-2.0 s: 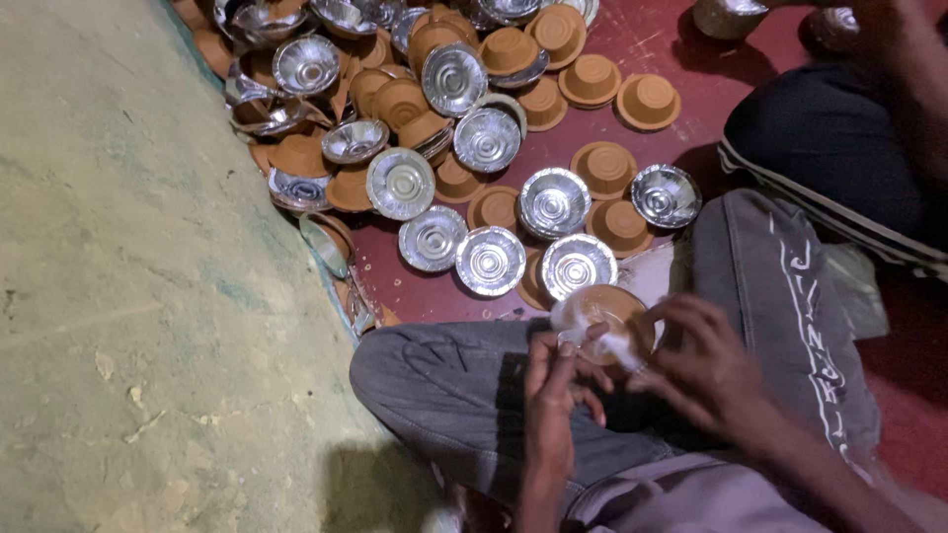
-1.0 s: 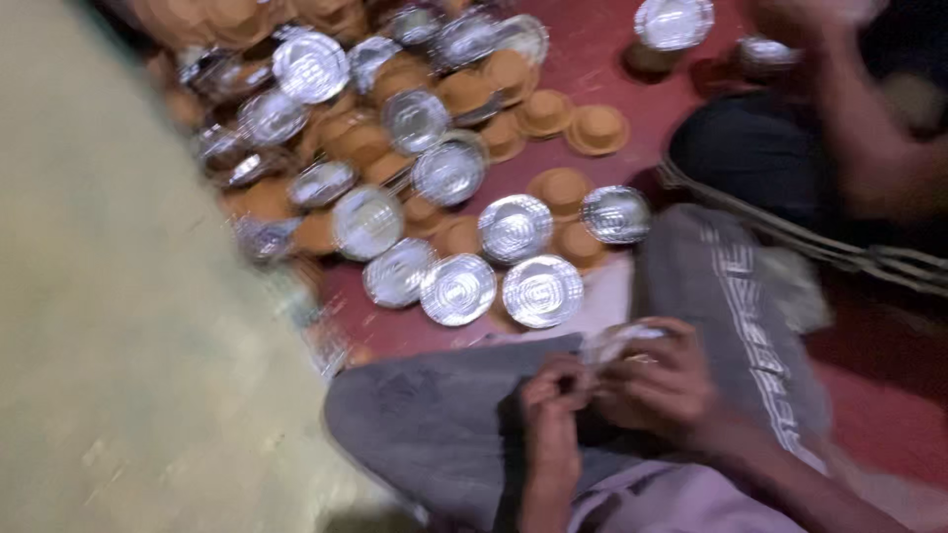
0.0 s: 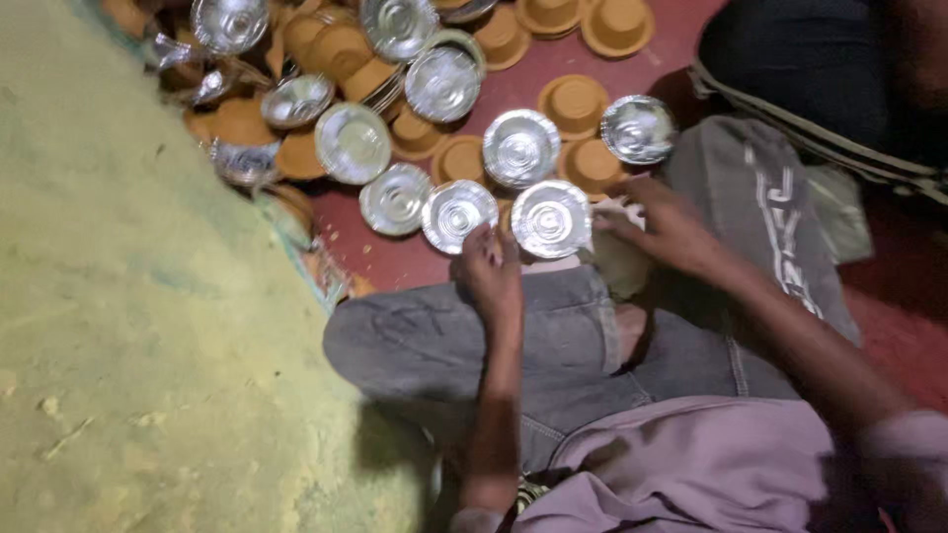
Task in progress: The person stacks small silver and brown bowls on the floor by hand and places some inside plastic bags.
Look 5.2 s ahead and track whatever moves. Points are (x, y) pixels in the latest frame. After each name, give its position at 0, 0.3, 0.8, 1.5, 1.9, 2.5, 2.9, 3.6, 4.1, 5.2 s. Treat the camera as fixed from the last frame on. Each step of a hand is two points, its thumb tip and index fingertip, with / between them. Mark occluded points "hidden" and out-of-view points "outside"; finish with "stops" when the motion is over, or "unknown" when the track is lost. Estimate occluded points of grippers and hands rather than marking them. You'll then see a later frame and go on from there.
stack of silver and brown bowls: (521, 148) (521, 148) (529, 133) (564, 151) (581, 232) (697, 255) (666, 265) (655, 257) (619, 249) (586, 246)
silver foil bowl: (459, 216) (473, 200) (400, 208) (472, 202) (465, 197) stops
left hand: (509, 234)/(491, 228) (482, 227)/(436, 213) (398, 211)/(384, 208) (453, 196)/(414, 191) (522, 236)/(508, 200) (560, 344)/(528, 252) (632, 327)/(567, 247) (584, 308)/(577, 259) (557, 301)/(568, 259) (590, 298)/(538, 244)
right hand: (600, 225)/(606, 189) (551, 220)/(549, 165) (561, 125)/(573, 99) (634, 151)/(626, 148) (656, 232)/(653, 210) (680, 213)/(668, 202) (687, 219)/(675, 207) (675, 210)/(662, 204) (645, 222)/(635, 215) (626, 207)/(602, 212)

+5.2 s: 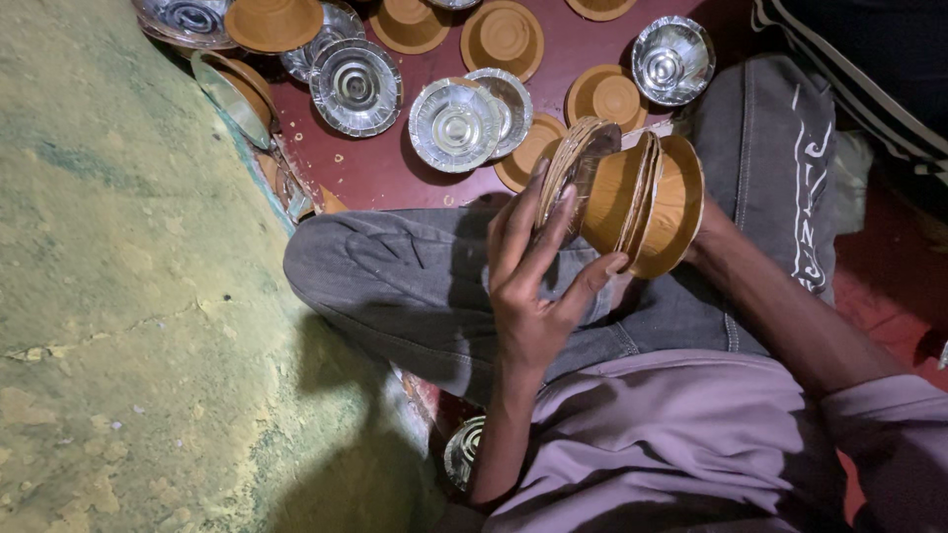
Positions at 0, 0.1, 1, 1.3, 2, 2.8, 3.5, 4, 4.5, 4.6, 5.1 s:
stack of silver and brown bowls: (622, 201) (622, 202) (596, 302) (592, 310) (624, 323) (624, 323) (624, 323) (624, 323) (624, 323) (624, 323) (657, 341)
clear plastic bag: hidden hidden hidden hidden hidden hidden (727, 324) (672, 268) (639, 244) (620, 288) (658, 318)
left hand: (621, 262)/(572, 193) (617, 258)/(575, 194) (558, 285)/(553, 246) (581, 273)/(558, 231) (530, 234)/(528, 219) (540, 244)/(535, 229) (598, 314)/(693, 278) (617, 252)/(617, 216) (651, 281)/(646, 263) (643, 284)/(627, 267) (580, 326)/(566, 295)
right hand: (640, 164)/(610, 167) (637, 165)/(611, 167) (860, 126)/(858, 123) (843, 196)/(839, 194) (864, 185)/(857, 177) outside (858, 273)/(946, 247) (729, 262)/(754, 205) (686, 309)/(716, 229) (659, 301)/(657, 274) (691, 292)/(684, 240)

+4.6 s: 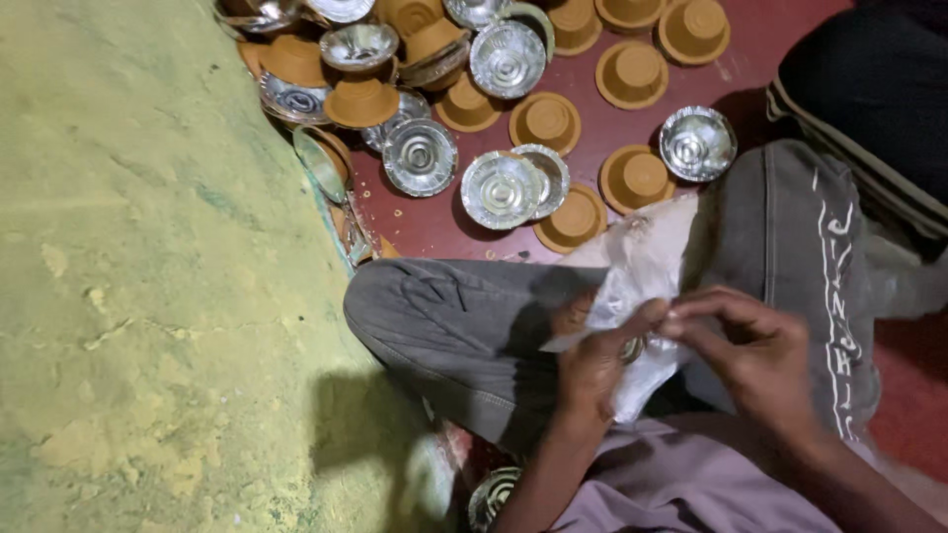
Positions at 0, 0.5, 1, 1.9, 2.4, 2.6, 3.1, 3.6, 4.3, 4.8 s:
stack of silver and brown bowls: (631, 349) (660, 361) (687, 371) (663, 409) (635, 315) (625, 280) (630, 352) (665, 265) outside hidden
clear plastic bag: (634, 318) (672, 351) (706, 352) (666, 395) (639, 322) (632, 288) (614, 351) (634, 266) outside hidden
left hand: (653, 314)/(640, 300) (600, 355)/(588, 327) (632, 357)/(631, 338) (644, 366)/(653, 351) (609, 315)/(618, 314) (608, 330)/(609, 333) (593, 317)/(593, 304) (591, 307)/(594, 298) (537, 296)/(532, 279) (465, 271)/(469, 249)
right hand: (669, 331)/(667, 307) (701, 327)/(693, 280) (747, 296)/(737, 249) (644, 324)/(626, 326) (664, 321)/(648, 301) (710, 257)/(707, 248) (612, 344)/(607, 334) (653, 315)/(640, 280) outside (719, 257)/(704, 258)

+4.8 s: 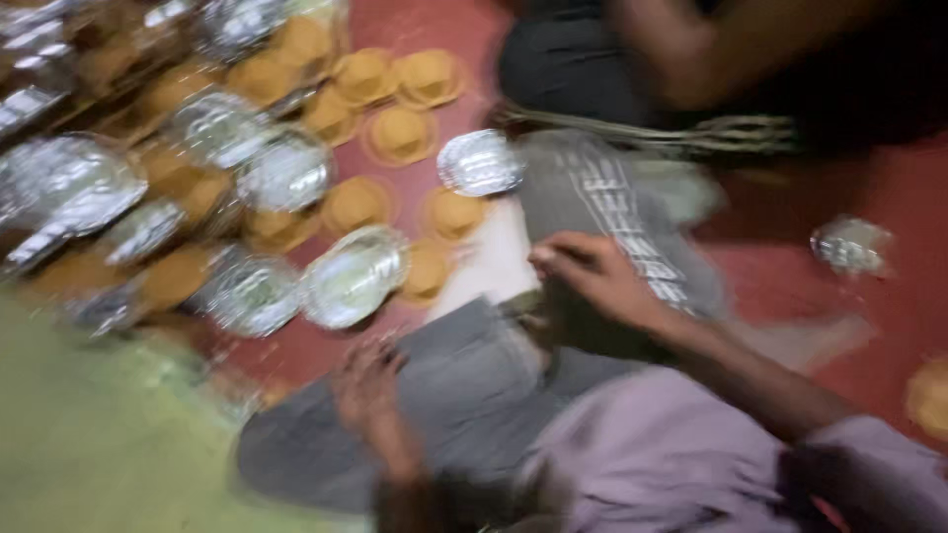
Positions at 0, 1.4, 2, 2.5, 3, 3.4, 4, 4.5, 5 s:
tall stack of foil-lined bowls: hidden hidden (220, 280) (218, 293) (277, 271) (294, 267) (299, 204) (280, 266) (212, 252)
left hand: (350, 369)/(349, 345) (305, 271)/(304, 274) (206, 302)/(187, 297) (204, 312)/(187, 311) (258, 278)/(252, 274) (272, 271)/(275, 267) (293, 211)/(284, 206) (263, 266)/(266, 255) (205, 265)/(205, 259)
right hand: (548, 263)/(542, 265) (263, 170)/(251, 144) (370, 234)/(349, 216) (274, 203)/(259, 172) (276, 87)/(276, 59) (361, 187)/(328, 161) (312, 148)/(308, 137) (287, 147)/(279, 130) (312, 203)/(324, 192)

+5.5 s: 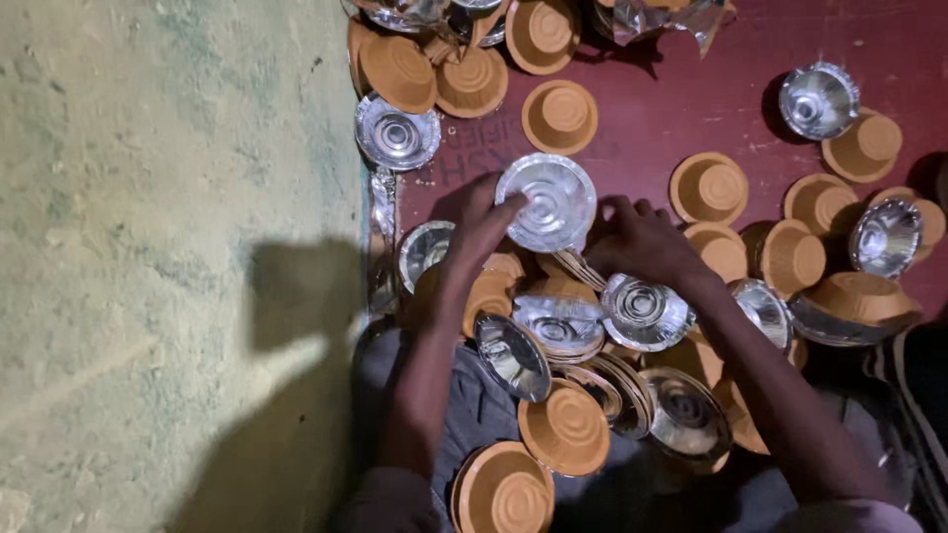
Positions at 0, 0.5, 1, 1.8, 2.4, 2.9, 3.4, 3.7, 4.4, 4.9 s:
tall stack of foil-lined bowls: (545, 203) (566, 184) (470, 248) (495, 179) (583, 221) (572, 264) (616, 258) (556, 303) (583, 229) (595, 233)
foil-lined brown bowl: hidden hidden hidden hidden (732, 235) (732, 235) (732, 235) (732, 235) (684, 253) (657, 273)
left hand: (521, 199)/(527, 181) (533, 193)/(544, 179) (451, 226)/(444, 197) (475, 174)/(465, 149) (558, 223)/(552, 162) (569, 248)/(568, 203) (570, 226)/(585, 195) (571, 284)/(574, 246) (578, 206)/(584, 201) (580, 218)/(585, 207)
right hand: (592, 264)/(608, 205) (691, 202)/(705, 236) (594, 239)/(605, 215) (623, 334)/(596, 259) (649, 235)/(644, 207) (676, 304)/(708, 261) (643, 282)/(666, 267) (654, 280)/(668, 226) (680, 252)/(711, 218) (649, 272)/(678, 236)

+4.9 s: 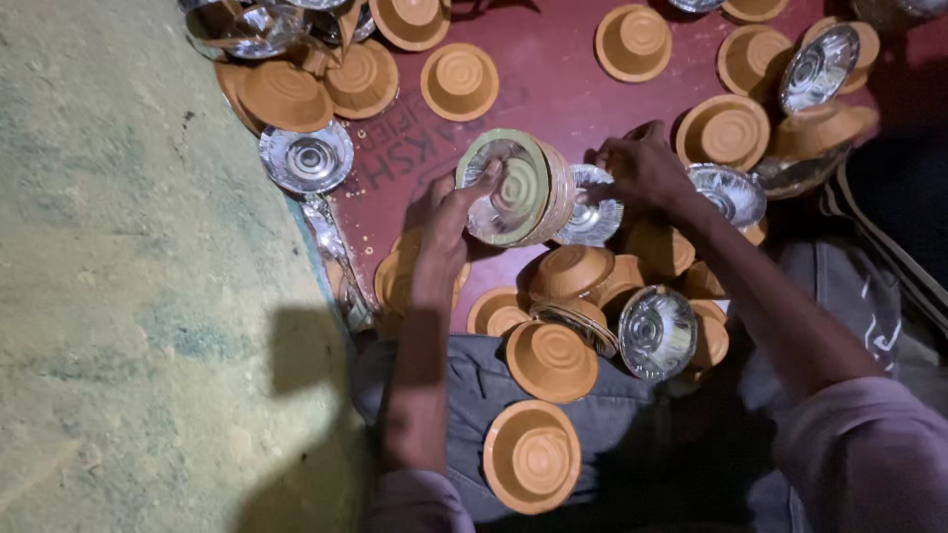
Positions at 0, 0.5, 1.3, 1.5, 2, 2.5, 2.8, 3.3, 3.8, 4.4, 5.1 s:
tall stack of foil-lined bowls: (514, 187) (498, 172) (450, 136) (325, 143) (370, 151) (488, 154) (433, 143) (477, 144) (455, 142) (487, 160) (441, 154)
brown paper bowl: (409, 275) (409, 275) (409, 275) (409, 275) (446, 299) hidden hidden hidden hidden hidden hidden
brown paper bowl: (570, 274) (570, 274) (570, 274) (570, 274) (570, 274) (570, 274) (570, 274) (532, 318) (609, 216) hidden hidden
foil-lined brown bowl: (551, 360) (551, 360) (551, 360) (551, 360) (551, 360) (551, 360) (551, 360) (550, 365) (568, 319) hidden hidden
brown paper bowl: hidden hidden hidden hidden hidden (472, 312) (472, 312) (472, 312) (472, 312) (472, 312) (546, 194)
left hand: (494, 177)/(497, 164) (481, 186)/(462, 155) (361, 160)/(357, 155) (310, 177)/(309, 153) (348, 161)/(343, 135) (365, 178)/(394, 155) (368, 155)/(372, 124) (410, 178)/(409, 153) (392, 158)/(395, 139) (400, 172)/(417, 154) (391, 173)/(413, 153)
right hand: (583, 205)/(599, 161) (603, 143)/(604, 125) (498, 114)/(469, 117) (410, 270)/(414, 201) (463, 304)/(460, 260) (530, 156)/(511, 103) (541, 345)/(510, 264) (558, 370)/(544, 290) (627, 232)/(627, 202) (558, 146)/(558, 125) (549, 205)/(550, 203)

